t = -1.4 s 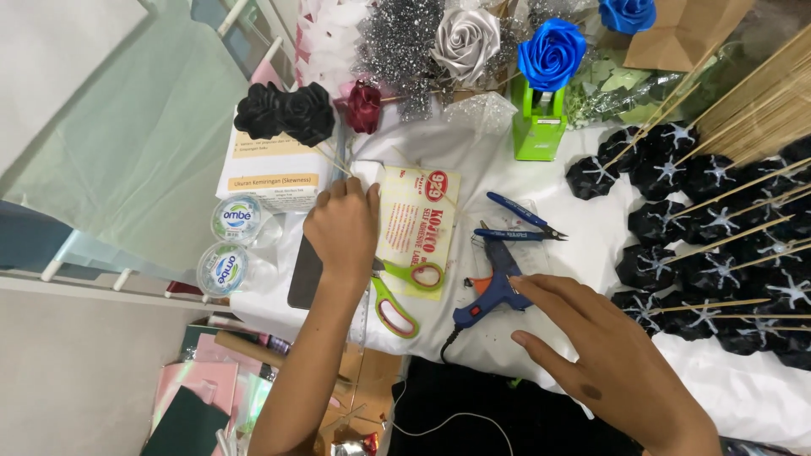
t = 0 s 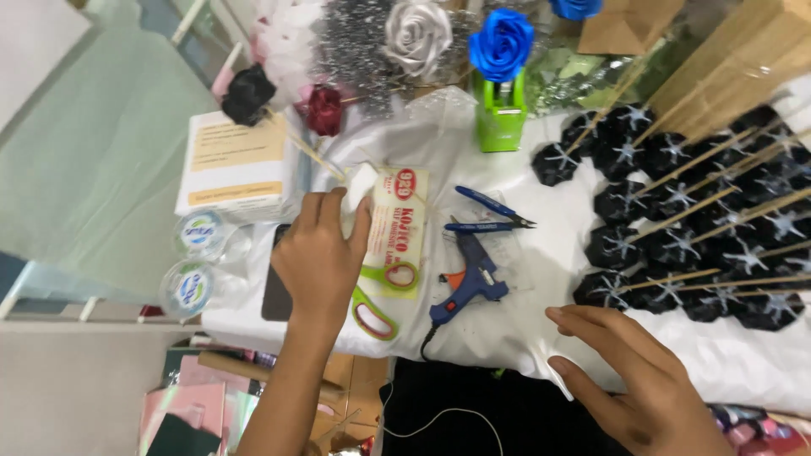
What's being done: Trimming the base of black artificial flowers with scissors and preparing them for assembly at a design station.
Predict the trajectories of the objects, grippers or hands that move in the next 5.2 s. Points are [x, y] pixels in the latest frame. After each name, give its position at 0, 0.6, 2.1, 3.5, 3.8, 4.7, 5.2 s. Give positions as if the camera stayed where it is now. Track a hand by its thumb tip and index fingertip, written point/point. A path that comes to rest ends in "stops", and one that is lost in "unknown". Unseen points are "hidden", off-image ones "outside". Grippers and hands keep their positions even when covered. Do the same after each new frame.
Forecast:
black fabric rose on a wooden skewer: [554, 163] [577, 165] [628, 447] [582, 381] [569, 371] [581, 402] [576, 435]
left hand: [365, 197]/[345, 193] [583, 155]/[576, 137] [574, 381]/[594, 383] [526, 333]/[551, 341] [505, 319]/[531, 331] [538, 355]/[552, 358] [556, 406]/[570, 413]
right hand: [557, 372]/[550, 312] [635, 405]/[635, 361] outside [607, 387]/[611, 393] [636, 412]/[630, 410] [641, 421]/[628, 388] outside/[589, 444]

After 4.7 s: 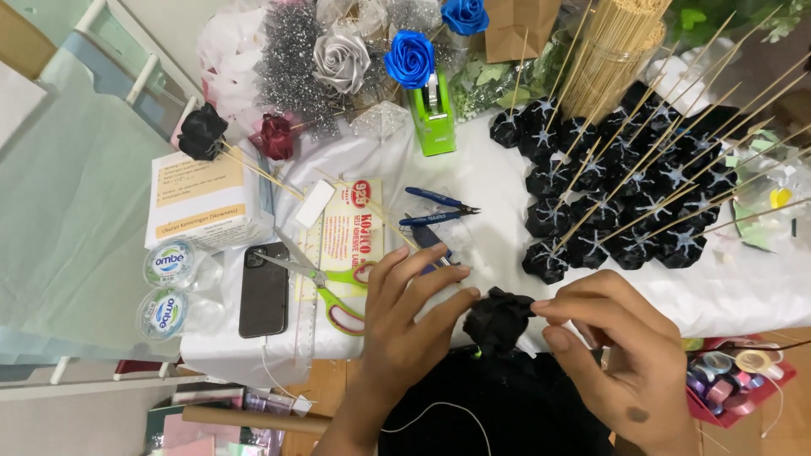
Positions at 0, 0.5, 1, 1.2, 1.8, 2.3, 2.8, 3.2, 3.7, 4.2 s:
black fabric rose on a wooden skewer: [498, 320] [500, 348] [480, 336] [471, 329] [463, 321] [480, 335] [482, 336] [482, 333] [482, 332] [474, 342]
left hand: [464, 294]/[475, 294] [479, 328]/[492, 332] [503, 351]/[502, 299] [487, 337]/[489, 294] [485, 333]/[484, 287] [503, 345]/[507, 295] [508, 347]/[512, 298] [507, 345]/[509, 295] [513, 329]/[507, 290] [471, 345]/[471, 286]
right hand: [549, 328]/[536, 305] [526, 371]/[518, 361] [517, 322]/[511, 318] [543, 316]/[534, 314] [603, 320]/[597, 334] [512, 327]/[510, 322] [515, 330]/[515, 322] [565, 322]/[553, 342] [507, 325]/[505, 322] [502, 331]/[497, 330]

